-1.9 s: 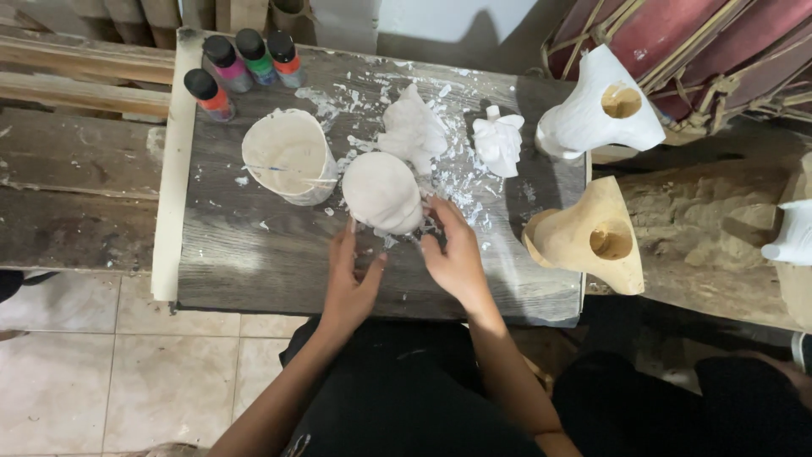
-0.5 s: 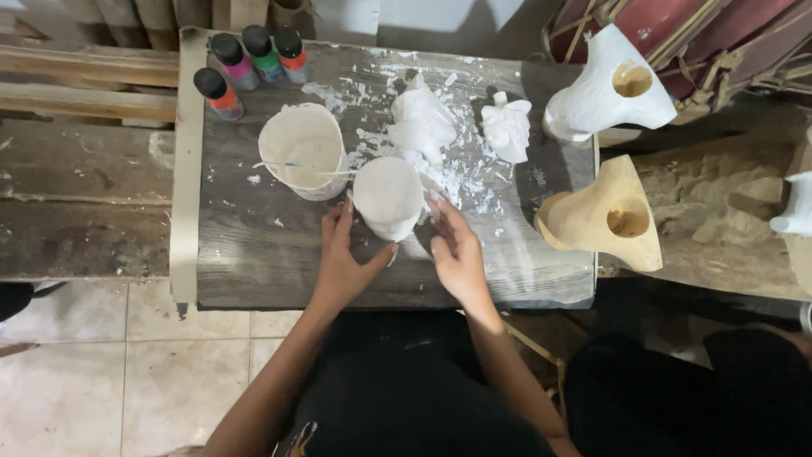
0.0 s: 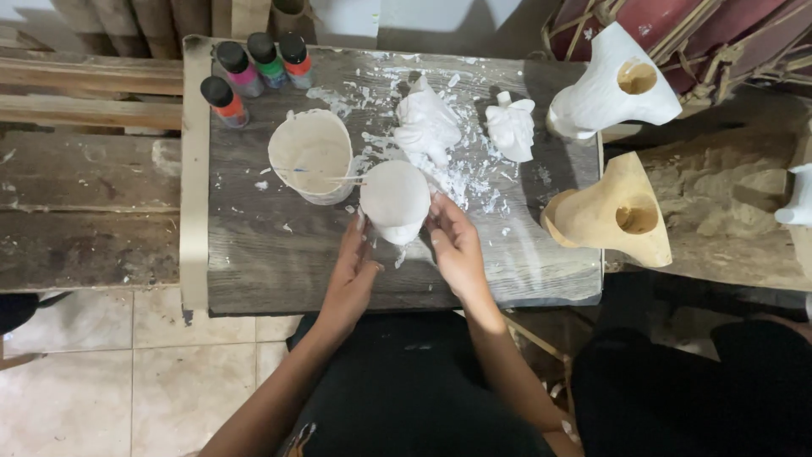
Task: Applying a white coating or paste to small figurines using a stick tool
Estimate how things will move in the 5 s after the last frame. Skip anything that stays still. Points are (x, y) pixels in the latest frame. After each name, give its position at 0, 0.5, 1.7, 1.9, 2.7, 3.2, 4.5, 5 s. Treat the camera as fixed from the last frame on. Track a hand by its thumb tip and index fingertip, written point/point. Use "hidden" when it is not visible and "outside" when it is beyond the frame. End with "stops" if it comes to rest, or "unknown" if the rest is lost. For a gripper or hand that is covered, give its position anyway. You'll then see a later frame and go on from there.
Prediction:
white paste cup: (312, 155) (312, 155) (312, 155) (312, 155) (340, 165) (337, 147) (335, 176) (328, 184)
thin blue-handled brush: (310, 173) (310, 173) (310, 173) (310, 173) (370, 171) hidden (489, 188) (481, 189)
left hand: (378, 267)/(361, 217) (388, 259)/(375, 205) (316, 233)/(269, 195) (335, 217)/(231, 152) (361, 195)/(265, 138) (379, 189)/(293, 112) (358, 220)/(261, 154) (354, 224)/(255, 170)
right hand: (435, 234)/(432, 193) (445, 240)/(450, 199) (376, 208)/(370, 173) (351, 188)/(342, 177) (382, 192)/(367, 193) (323, 158)/(342, 162) (527, 168)/(519, 179) (514, 176)/(507, 180)

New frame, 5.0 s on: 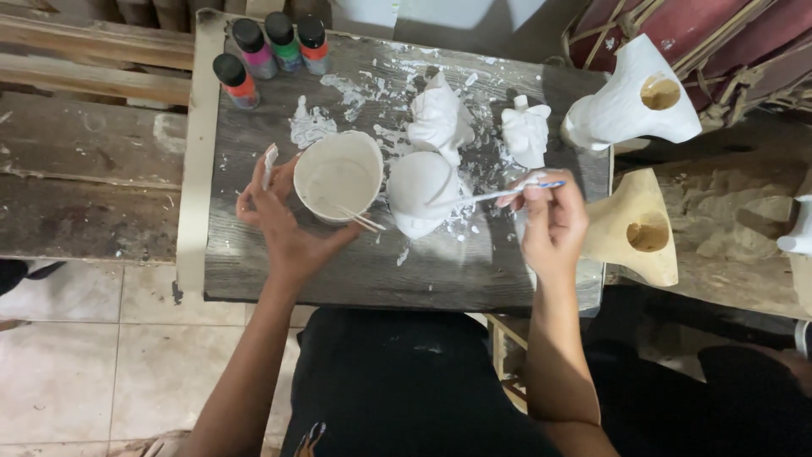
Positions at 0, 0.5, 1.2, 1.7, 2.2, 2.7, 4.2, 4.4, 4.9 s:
white paste cup: (339, 176) (338, 182) (335, 184) (336, 189) (345, 193) (352, 192) (378, 165) (353, 165) (341, 174)
thin blue-handled brush: (495, 194) (484, 201) (473, 214) (455, 229) (439, 223) (466, 197) (534, 203) (515, 218) (495, 221)
left hand: (361, 220)/(265, 156) (361, 221)/(292, 164) (358, 227)/(298, 172) (352, 230)/(294, 177) (359, 236)/(303, 174) (360, 229)/(294, 161) (391, 206)/(291, 153) (370, 203)/(261, 155) (371, 215)/(302, 161)
right hand: (532, 185)/(524, 188) (510, 190)/(504, 191) (502, 211)/(492, 215) (476, 232)/(467, 230) (454, 232)/(445, 228) (487, 198)/(483, 202) (594, 215)/(582, 214) (567, 225)/(555, 224) (538, 220)/(530, 219)

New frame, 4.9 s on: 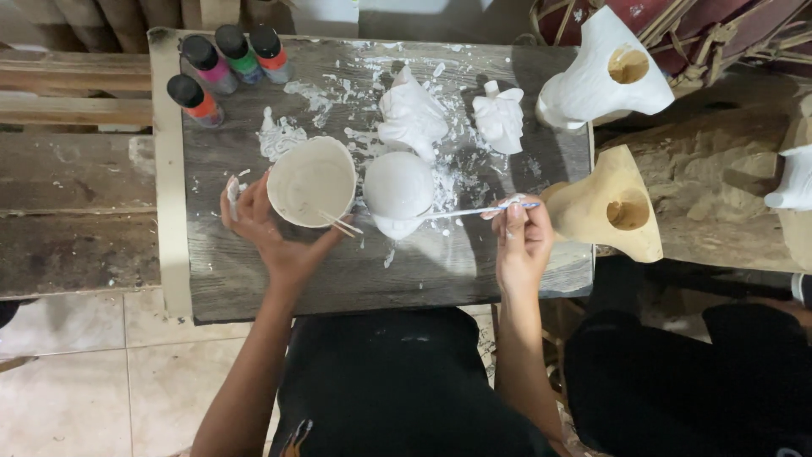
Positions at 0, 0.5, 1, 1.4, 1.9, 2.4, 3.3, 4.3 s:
thin blue-handled brush: (477, 211) (480, 190) (485, 188) (484, 201) (481, 175) (482, 186) (475, 224) (459, 240)
left hand: (349, 220)/(269, 175) (351, 223)/(266, 179) (350, 220)/(267, 182) (352, 222)/(267, 183) (350, 222)/(268, 187) (349, 220)/(266, 186) (351, 224)/(267, 192) (346, 227)/(258, 193)
right hand: (517, 206)/(510, 206) (523, 189)/(512, 190) (525, 181)/(515, 183) (521, 192)/(511, 194) (514, 171)/(506, 174) (515, 184)/(508, 186) (505, 220)/(495, 223) (486, 239)/(476, 239)

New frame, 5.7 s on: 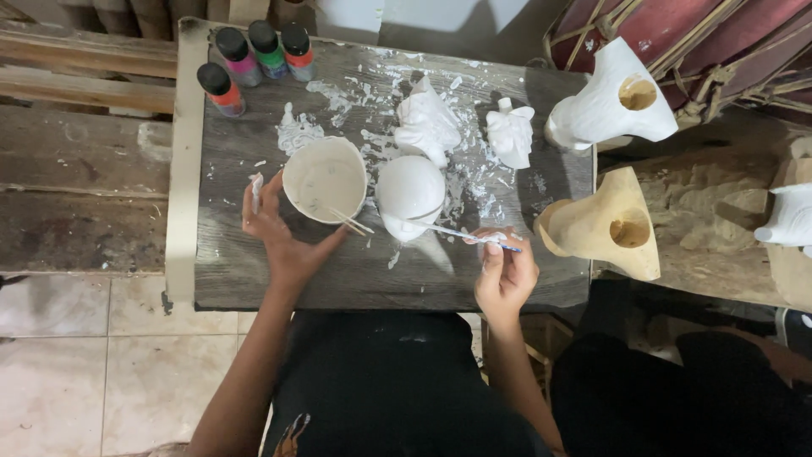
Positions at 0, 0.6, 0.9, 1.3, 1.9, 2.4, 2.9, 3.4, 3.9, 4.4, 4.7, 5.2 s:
white paste cup: (325, 180) (326, 181) (329, 183) (326, 183) (304, 206) (294, 217) (274, 213) (258, 211) (261, 205) (269, 199) stops
smooth white head figurine: (411, 196) (411, 196) (411, 196) (411, 196) (408, 197) (415, 195) (395, 151) (350, 124) (339, 111) (337, 114) stops
thin blue-handled brush: (462, 235) (401, 188) (310, 186) stops
left hand: (354, 231)/(285, 178) (353, 233)/(288, 175) (348, 231)/(287, 176) (355, 233)/(293, 171) (333, 255)/(273, 193) (322, 256)/(256, 200) (313, 254)/(238, 200) (300, 251)/(228, 196) (305, 250)/(228, 192) (308, 244)/(237, 186) (309, 242)/(238, 186) (311, 240)/(244, 183)
right hand: (495, 242)/(486, 244) (433, 201)/(426, 194) (457, 209)/(471, 182) (386, 245)/(483, 217) (370, 218)/(468, 210) (373, 217)/(465, 219) (369, 189)/(458, 160) (311, 168)/(412, 140) (306, 141)/(375, 109) (314, 146)/(371, 114) (313, 153)/(379, 112) (314, 150)/(384, 109)

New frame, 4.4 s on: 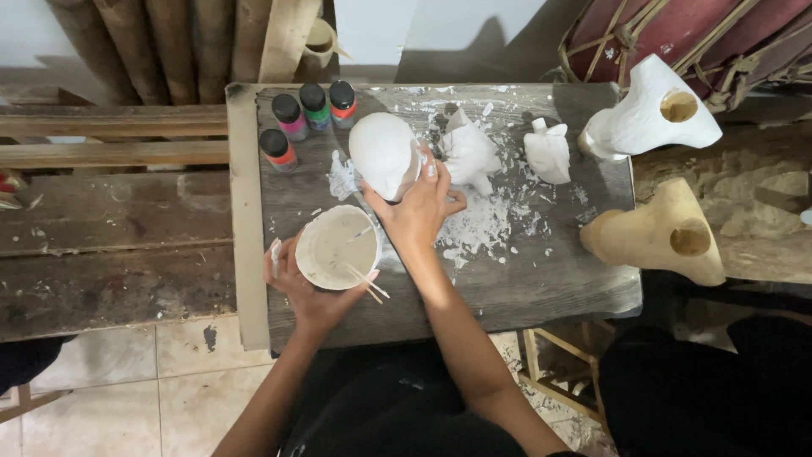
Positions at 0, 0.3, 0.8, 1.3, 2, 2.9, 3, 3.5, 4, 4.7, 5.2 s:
white paste cup: (337, 248) (338, 246) (339, 243) (346, 242) (358, 228) (367, 229) stops
ornate pointed white figurine: (469, 151) (469, 151) (469, 151) (469, 151) (469, 151) (469, 151) (475, 152) (475, 155) (475, 193) (469, 202) (469, 202)
left hand: (377, 285)/(308, 239) (377, 282)/(309, 239) (375, 279)/(310, 234) (380, 278)/(321, 236) (392, 260)/(329, 229) (398, 274)/(313, 273) (397, 272)/(313, 277) (395, 273)/(320, 274) (396, 275)/(315, 281) (429, 291)/(399, 312) (480, 257)/(481, 254)
right hand: (368, 189)/(423, 155) (367, 196)/(431, 152) (370, 194)/(437, 150) (424, 211)/(511, 186) (549, 213)/(536, 190) (480, 200)/(499, 196) (483, 198)/(499, 197) (488, 194)/(502, 194) (490, 235)/(506, 236) (505, 251)/(523, 242) (535, 207)/(538, 205)

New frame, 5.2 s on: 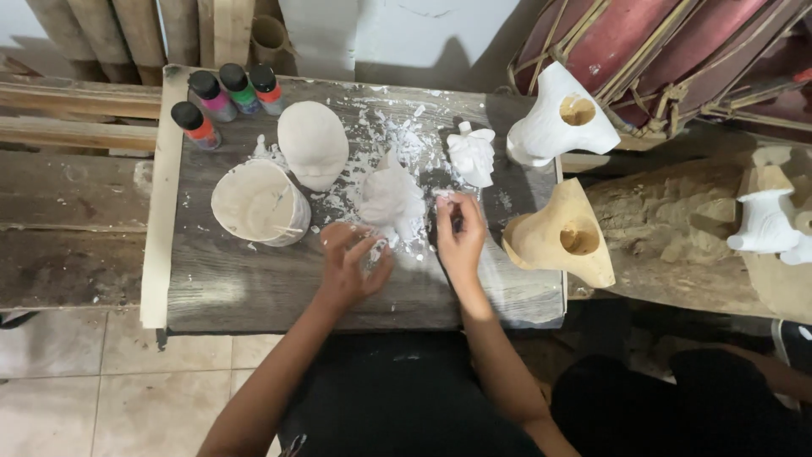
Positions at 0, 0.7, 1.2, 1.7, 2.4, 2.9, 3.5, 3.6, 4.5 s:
left hand: (386, 247)/(379, 240) (372, 234)/(361, 219) (368, 227)/(353, 209) (368, 225)/(355, 208) (365, 224)/(350, 210) (369, 221)/(353, 201) (367, 220)/(352, 201) (366, 219)/(352, 202) (364, 209)/(356, 189)
right hand: (442, 200)/(446, 199) (451, 202)/(446, 202) (453, 200)/(451, 197) (452, 200)/(450, 198) (454, 203)/(451, 202) (456, 202)/(452, 202) (460, 195)/(455, 194) (463, 193)/(452, 195) (321, 181)/(319, 168)

